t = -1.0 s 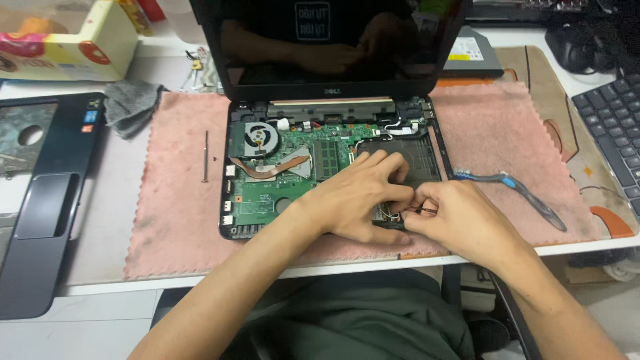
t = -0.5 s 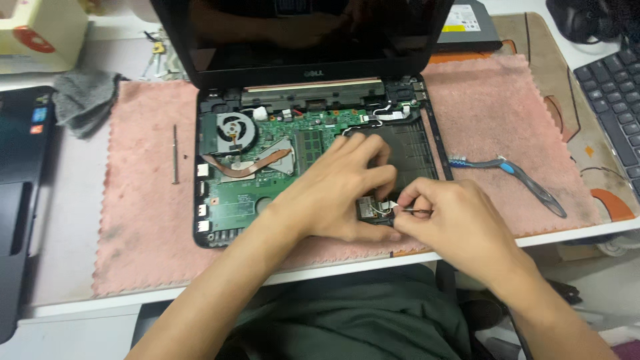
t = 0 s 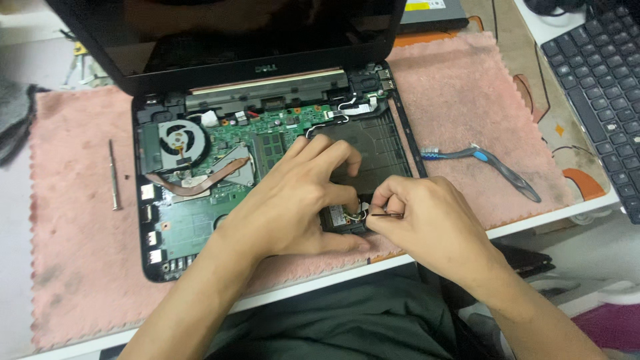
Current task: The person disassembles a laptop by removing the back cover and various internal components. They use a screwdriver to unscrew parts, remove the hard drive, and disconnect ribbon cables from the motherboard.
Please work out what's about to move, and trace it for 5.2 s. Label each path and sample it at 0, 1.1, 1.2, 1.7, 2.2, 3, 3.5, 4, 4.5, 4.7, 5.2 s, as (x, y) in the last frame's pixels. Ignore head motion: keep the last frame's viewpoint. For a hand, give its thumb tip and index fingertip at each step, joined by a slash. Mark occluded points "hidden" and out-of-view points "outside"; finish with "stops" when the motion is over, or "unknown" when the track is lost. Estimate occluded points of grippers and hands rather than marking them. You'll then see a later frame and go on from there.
small green circuit board with white ribbon cable: hidden (446, 169) (449, 164) (405, 155) (319, 158) (246, 183) (165, 210) (135, 190) (136, 190) (141, 190) (145, 196)
thin dark screwdriver: (388, 215) (518, 144) (516, 143) (479, 127) (408, 136) (331, 192) (237, 196) (198, 132) hidden hidden hidden
left hand: (369, 255)/(344, 220) (373, 247)/(345, 224) (375, 233)/(359, 210) (406, 194)/(402, 166) (313, 165)/(324, 146) (243, 199)/(230, 175) (167, 204)/(173, 195) (132, 205)/(129, 170) (138, 199)/(138, 170) (145, 200)/(144, 166) (161, 208)/(144, 173)
right hand: (380, 223)/(382, 222) (487, 157)/(484, 166) (483, 159)/(472, 166) (442, 139)/(447, 161) (371, 153)/(354, 152) (284, 203)/(274, 186) (197, 219)/(180, 216) (182, 159)/(176, 178) (194, 185)/(177, 173) (193, 191)/(186, 183) (204, 192)/(195, 183)

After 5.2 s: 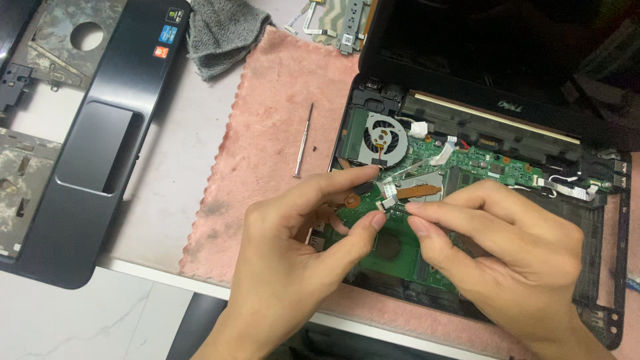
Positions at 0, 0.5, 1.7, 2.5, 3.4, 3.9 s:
small green circuit board with white ribbon cable: (368, 203) (370, 215) (220, 150) (300, 187) (331, 214) (332, 223)
silver precision screwdriver: (304, 141) (304, 141) hidden (425, 173) (415, 184) (401, 179)
thin dark screwdriver: hidden hidden (275, 172) (446, 179) (437, 197) (433, 178)
left hand: (380, 224)/(378, 179) (386, 233)/(388, 195) (241, 163)/(235, 138) (310, 207)/(321, 178) (345, 232)/(362, 205) (351, 243)/(372, 216)
right hand: (416, 222)/(413, 210) (407, 235)/(404, 225) (285, 165)/(301, 166) (401, 194)/(426, 169) (396, 187)/(424, 179) (391, 175)/(411, 172)

